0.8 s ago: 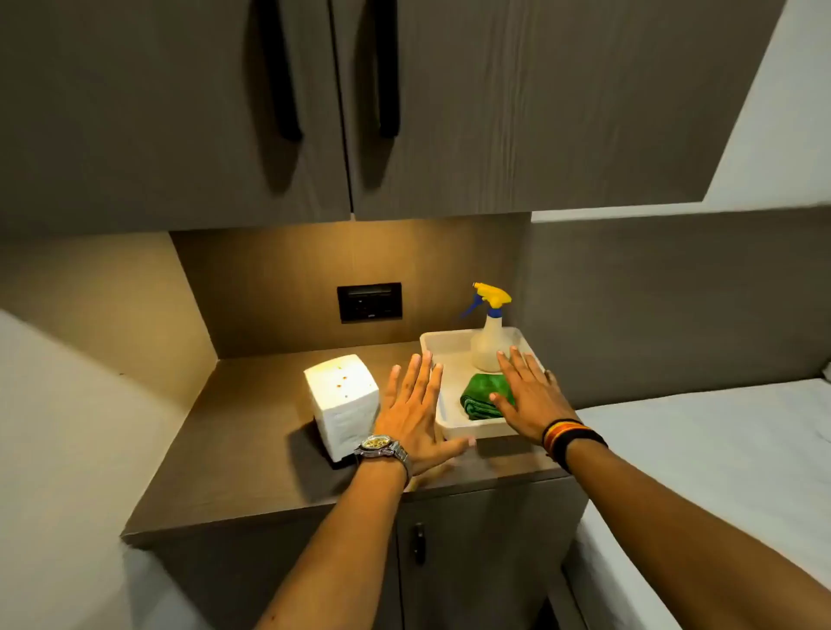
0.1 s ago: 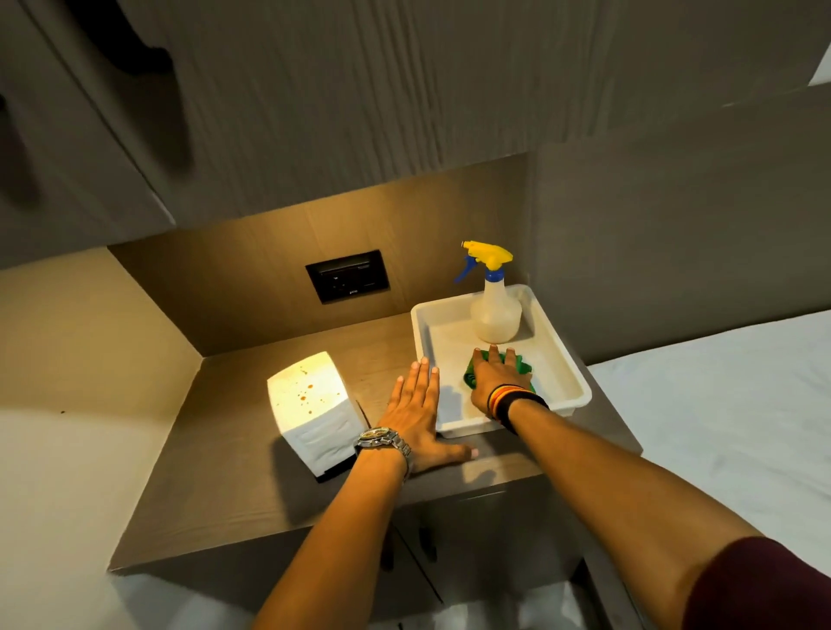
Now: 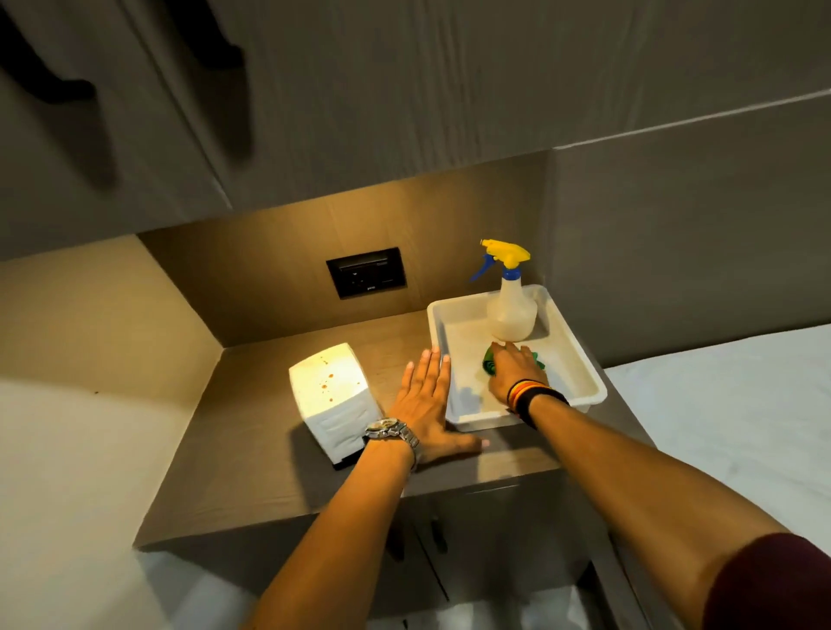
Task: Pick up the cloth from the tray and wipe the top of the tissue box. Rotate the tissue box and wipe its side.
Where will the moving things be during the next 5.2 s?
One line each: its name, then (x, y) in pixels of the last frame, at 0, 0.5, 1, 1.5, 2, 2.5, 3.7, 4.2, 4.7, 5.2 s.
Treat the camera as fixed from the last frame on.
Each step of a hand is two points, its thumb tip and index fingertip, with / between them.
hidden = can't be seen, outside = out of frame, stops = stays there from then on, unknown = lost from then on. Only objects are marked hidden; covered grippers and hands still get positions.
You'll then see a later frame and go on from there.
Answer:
green cloth: (512, 361) (301, 339) (288, 409) (284, 411) (271, 382) (276, 372) (276, 382) (339, 416) (381, 414) (383, 413)
left hand: (486, 440)/(445, 352) (345, 419)/(277, 342) (367, 442)/(291, 401) (356, 426)/(293, 383) (358, 417)/(293, 378) (360, 419)/(290, 377) (357, 421)/(294, 378) (355, 429)/(297, 373) (337, 355)/(326, 324) (354, 363)/(345, 337)
right hand: (501, 378)/(496, 355) (330, 363)/(320, 308) (311, 425)/(307, 366) (309, 427)/(303, 369) (283, 390)/(284, 353) (291, 375)/(293, 345) (304, 374)/(287, 358) (380, 385)/(352, 365) (403, 399)/(400, 382) (365, 436)/(392, 384)

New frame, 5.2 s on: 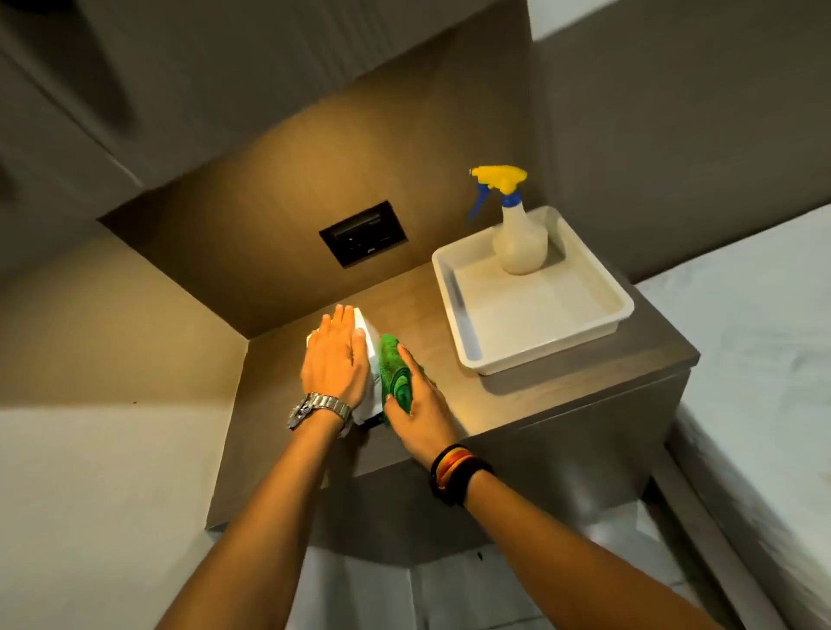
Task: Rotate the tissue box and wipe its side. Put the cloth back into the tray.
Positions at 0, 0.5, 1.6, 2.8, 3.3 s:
green cloth: (395, 374) (386, 336) (397, 371) (475, 272) (529, 308)
left hand: (356, 330)/(345, 306) (354, 330)/(343, 307) (354, 331)/(344, 307) (362, 323)/(351, 295) (475, 335)/(452, 302)
right hand: (383, 399)/(400, 343) (391, 361)/(381, 319) (401, 401)/(398, 339) (496, 297)/(466, 251) (491, 336)/(512, 294)

